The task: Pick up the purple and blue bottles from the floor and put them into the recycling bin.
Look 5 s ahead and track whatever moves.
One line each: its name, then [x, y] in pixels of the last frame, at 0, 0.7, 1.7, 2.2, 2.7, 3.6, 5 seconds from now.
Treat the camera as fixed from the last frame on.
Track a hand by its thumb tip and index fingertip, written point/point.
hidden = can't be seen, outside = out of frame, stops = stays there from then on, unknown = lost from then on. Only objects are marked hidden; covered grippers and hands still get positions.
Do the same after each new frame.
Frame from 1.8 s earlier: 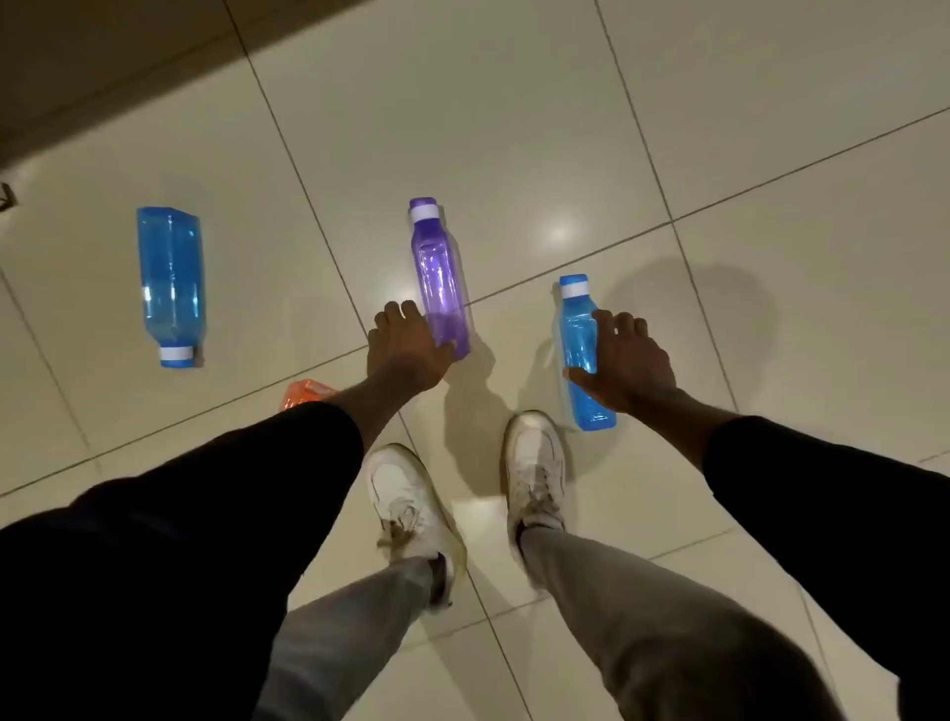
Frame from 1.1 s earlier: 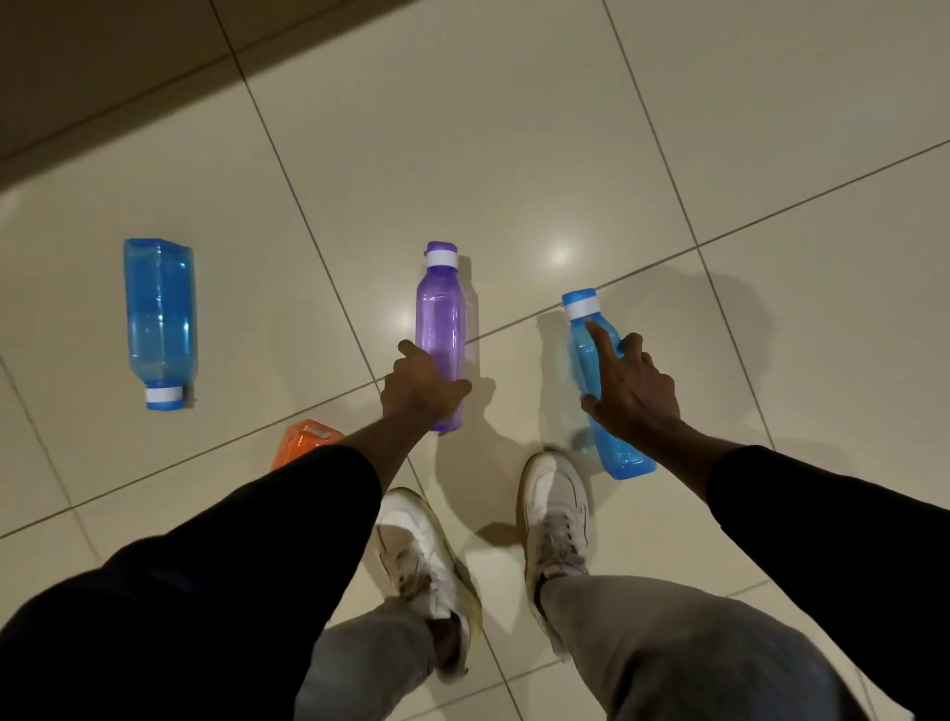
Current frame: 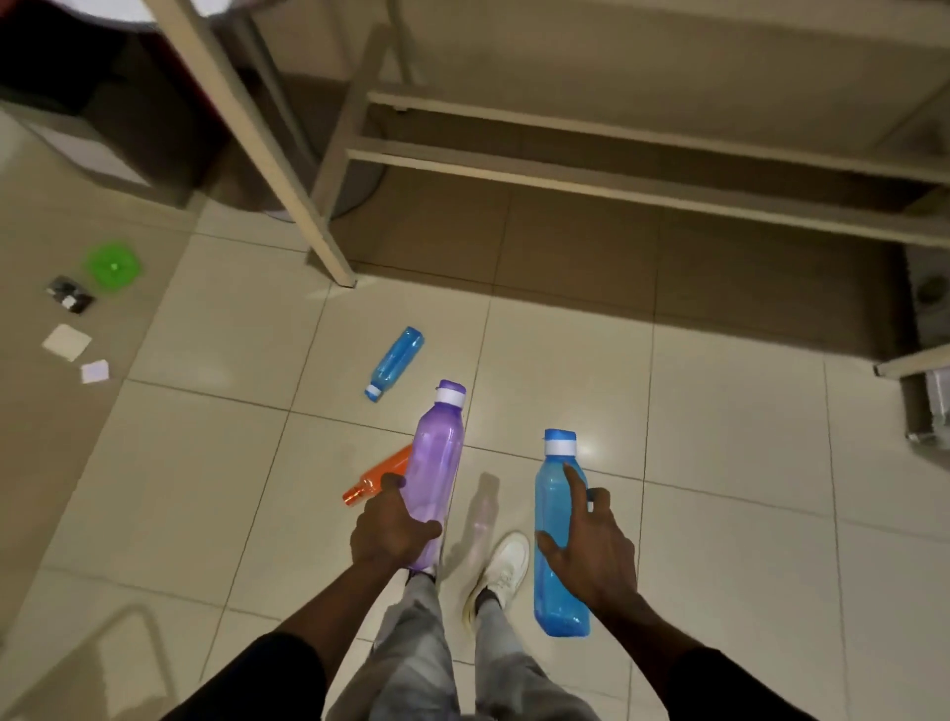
purple plastic bottle: [433, 476] [263, 545] outside outside outside outside [47, 81]
blue plastic bottle with white collar: [560, 535] [424, 501] [79, 444] [11, 336] outside outside [57, 57]
left hand: [443, 528]/[403, 484] [264, 616]/[207, 589] outside outside outside outside outside
right hand: [539, 533]/[574, 470] [380, 521]/[390, 441] outside outside outside outside outside

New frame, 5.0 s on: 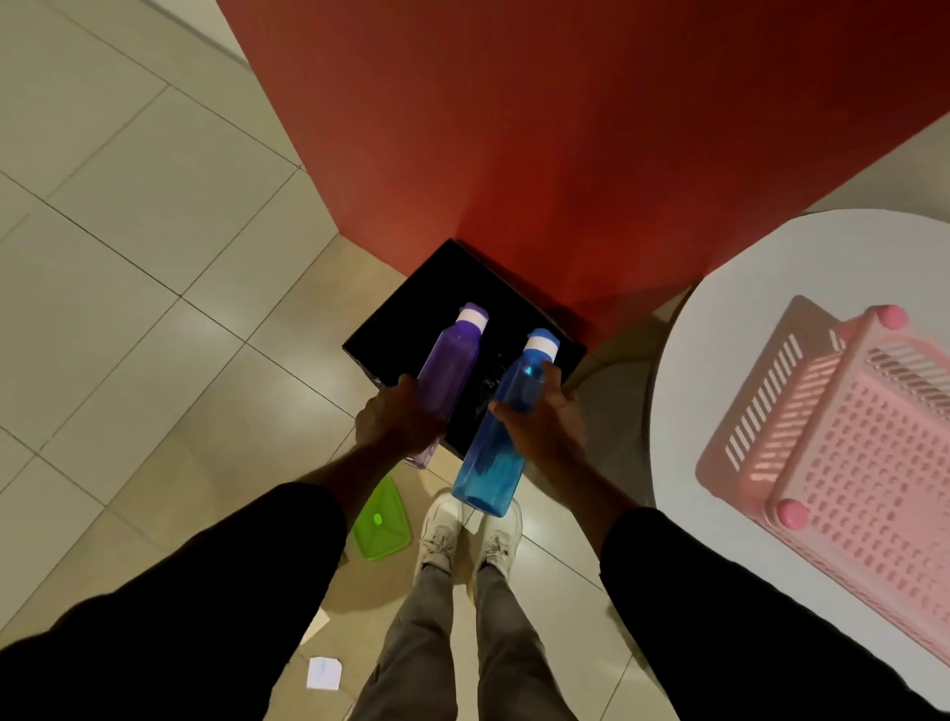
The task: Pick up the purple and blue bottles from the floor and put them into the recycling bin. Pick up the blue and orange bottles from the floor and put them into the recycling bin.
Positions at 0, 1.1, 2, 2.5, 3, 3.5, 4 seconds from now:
purple plastic bottle: [445, 382] hidden [435, 353] [435, 353] [435, 353] hidden hidden
blue plastic bottle with white collar: [508, 424] [499, 396] [499, 396] hidden hidden hidden hidden
left hand: [451, 423]/[414, 393] [470, 434]/[464, 375] [543, 571]/[582, 485] outside outside outside outside
right hand: [486, 401]/[537, 364] [506, 431]/[534, 401] [591, 610]/[679, 579] outside outside outside outside

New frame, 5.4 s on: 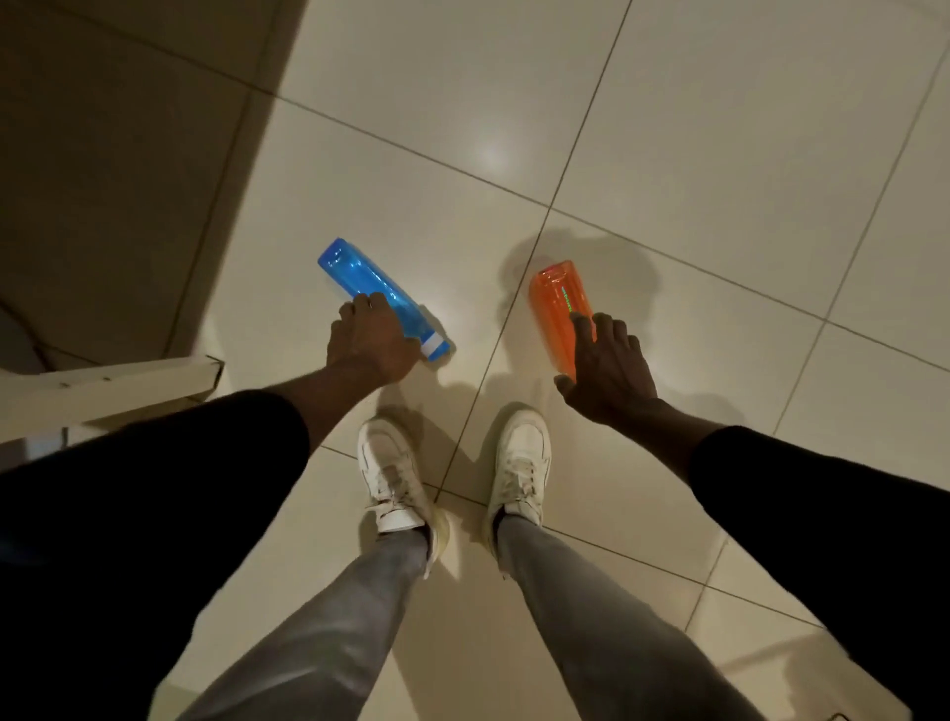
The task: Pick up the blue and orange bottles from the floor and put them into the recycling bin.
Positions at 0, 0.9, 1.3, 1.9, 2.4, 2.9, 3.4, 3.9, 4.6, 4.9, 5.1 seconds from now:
blue plastic bottle with white collar: [384, 299] [389, 300] [424, 349] [49, 484] outside outside outside outside outside outside outside
orange plastic bottle: [566, 324] [570, 334] [559, 370] [566, 435] hidden outside outside outside outside outside outside
left hand: [417, 338]/[379, 309] [424, 302]/[374, 294] [439, 376]/[400, 324] outside unknown
right hand: [558, 389]/[582, 323] [556, 366]/[570, 305] [534, 407]/[563, 317] outside/[549, 224] unknown

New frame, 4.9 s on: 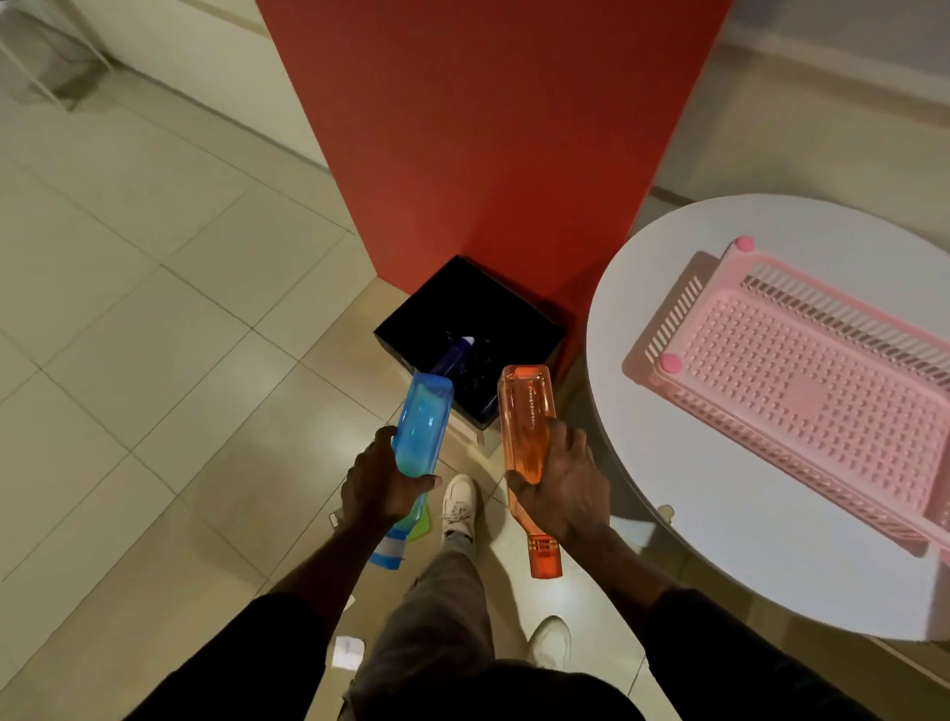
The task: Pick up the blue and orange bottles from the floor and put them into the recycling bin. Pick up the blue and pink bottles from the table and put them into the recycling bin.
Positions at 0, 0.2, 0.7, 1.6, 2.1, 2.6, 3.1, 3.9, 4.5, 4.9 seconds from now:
blue plastic bottle with white collar: [413, 464] [414, 439] [431, 393] [458, 344] [456, 348] [456, 348] [456, 348] [456, 348] hidden hidden
orange plastic bottle: [531, 467] [535, 447] [507, 409] [494, 367] [487, 381] [487, 381] [487, 381] hidden hidden hidden
left hand: [442, 476]/[394, 430] [436, 430]/[395, 390] [449, 363]/[422, 333] [460, 339]/[438, 310] [451, 376]/[438, 351] [464, 391]/[463, 337] [511, 430]/[535, 364] outside outside outside
right hand: [506, 469]/[551, 425] [499, 423]/[549, 388] [476, 348]/[518, 337] [472, 340]/[503, 335] [467, 376]/[486, 359] [482, 364]/[510, 341] [536, 419]/[592, 396] outside outside outside

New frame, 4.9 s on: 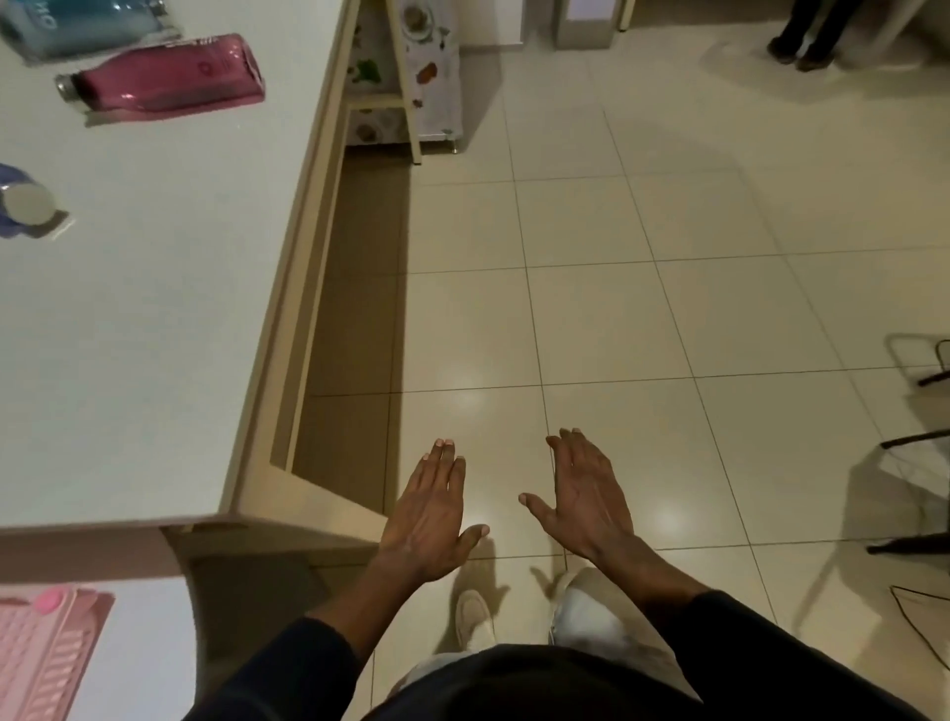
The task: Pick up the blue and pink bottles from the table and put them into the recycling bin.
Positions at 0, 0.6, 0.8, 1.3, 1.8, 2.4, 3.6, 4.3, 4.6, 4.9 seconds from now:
dark blue textured bottle with steel cap: [15, 202] [15, 202] [15, 202] [15, 202] [15, 202] outside outside [312, 605] [456, 720] outside
pink bottle with steel cap: [163, 79] [163, 79] [163, 79] [163, 79] [163, 79] [147, 71] [80, 144] [245, 418] [352, 564] [344, 710]
left hand: [489, 517]/[458, 451] [515, 354]/[465, 321] [504, 308]/[453, 278] [385, 149]/[327, 116] [174, 101]/[75, 63] [31, 179]/outside [95, 258]/[18, 287] [384, 530]/[380, 634] [489, 632]/outside outside
right hand: [524, 491]/[555, 441] [544, 341]/[552, 300] [521, 286]/[527, 246] [396, 140]/[395, 101] [216, 42]/outside [185, 89]/[153, 49] [139, 166]/[41, 112] [335, 414]/[192, 408] [411, 534]/[290, 566] [397, 675]/outside

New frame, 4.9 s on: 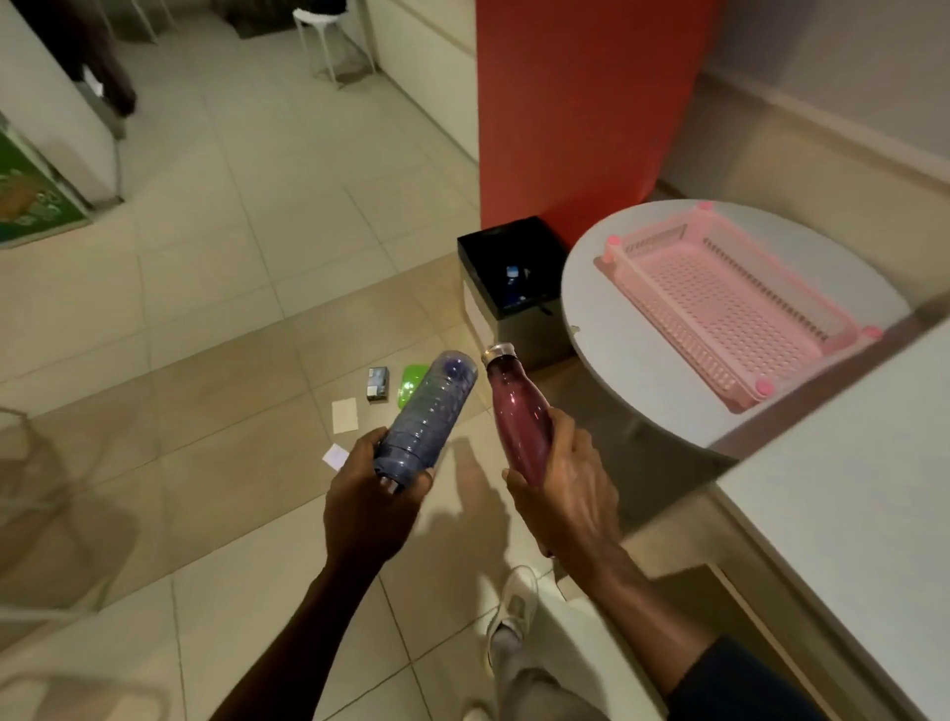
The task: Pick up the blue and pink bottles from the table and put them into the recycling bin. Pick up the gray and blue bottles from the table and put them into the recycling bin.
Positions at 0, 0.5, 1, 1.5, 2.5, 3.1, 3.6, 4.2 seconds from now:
dark blue textured bottle with steel cap: [426, 419] [413, 404] [407, 339] [448, 294] [509, 286] [516, 302] [517, 311] [517, 311]
pink bottle with steel cap: [524, 433] [477, 413] [495, 364] [509, 335] [518, 320] [539, 311] [531, 319] [531, 319]
left hand: [432, 470]/[396, 433] [422, 413]/[393, 391] [399, 318]/[380, 306] [438, 253]/[427, 253] [509, 235]/[497, 231] [513, 256]/[502, 234] [496, 263]/[512, 237] [500, 270]/[532, 256]
right hand: [503, 468]/[547, 410] [459, 409]/[497, 374] [460, 333]/[495, 313] [479, 270]/[510, 276] [516, 242]/[537, 260] [515, 241]/[541, 265] [502, 249]/[531, 262] [511, 263]/[543, 281]

